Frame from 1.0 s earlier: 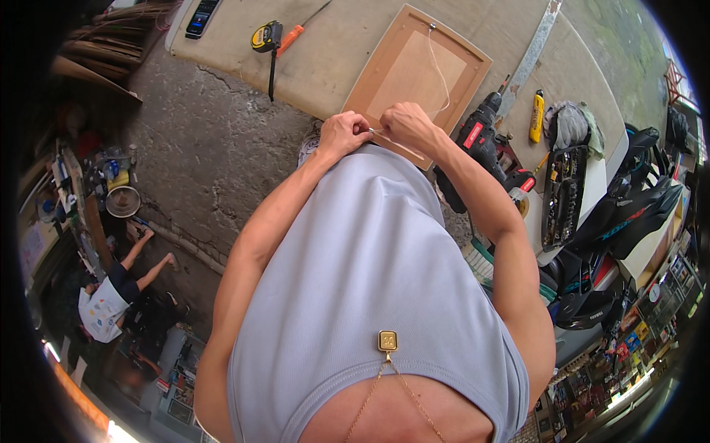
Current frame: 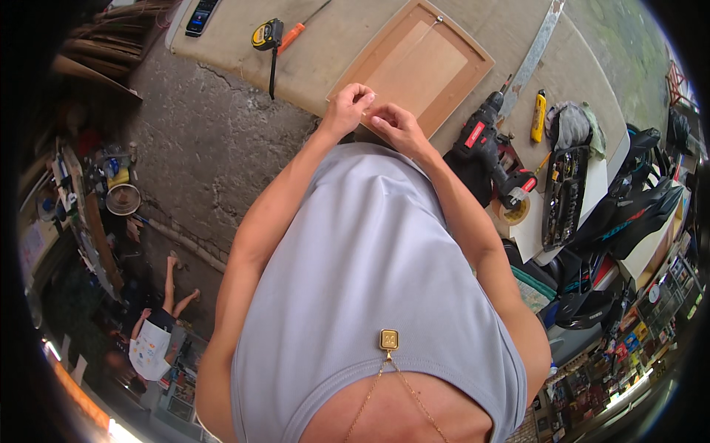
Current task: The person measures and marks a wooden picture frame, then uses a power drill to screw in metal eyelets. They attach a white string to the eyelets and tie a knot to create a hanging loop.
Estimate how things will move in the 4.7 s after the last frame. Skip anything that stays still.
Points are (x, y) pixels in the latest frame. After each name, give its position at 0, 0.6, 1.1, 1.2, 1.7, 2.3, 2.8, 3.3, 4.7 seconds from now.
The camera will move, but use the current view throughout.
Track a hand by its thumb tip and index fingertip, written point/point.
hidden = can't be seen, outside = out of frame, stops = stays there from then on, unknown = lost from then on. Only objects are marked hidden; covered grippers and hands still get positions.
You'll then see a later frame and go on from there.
left hand: (371, 96)/(372, 101) (368, 82)/(368, 87) (357, 99)/(346, 81) (362, 110)/(348, 88) (365, 112)/(360, 110) (364, 114)/(357, 113) (365, 107)/(361, 109) stops
right hand: (378, 116)/(374, 116) (373, 102)/(363, 111) (368, 100)/(365, 110) (371, 97)/(367, 108) (373, 80)/(367, 87) (378, 75)/(380, 84) (396, 84)/(389, 90) (386, 98)/(390, 99) (378, 96)/(377, 96)

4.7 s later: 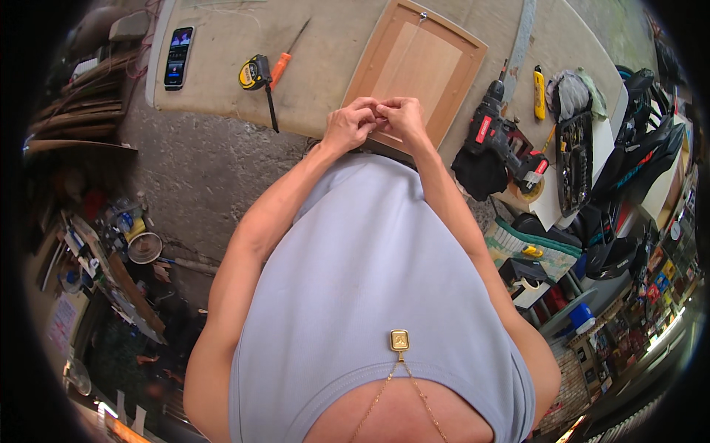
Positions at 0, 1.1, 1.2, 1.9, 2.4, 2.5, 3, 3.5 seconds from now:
right hand: (381, 108)/(379, 107) (389, 103)/(386, 101) (391, 103)/(386, 102) (379, 122)/(380, 120) (403, 113)/(397, 116) (399, 109)/(395, 111) (402, 105)/(397, 109) (395, 99)/(390, 101)

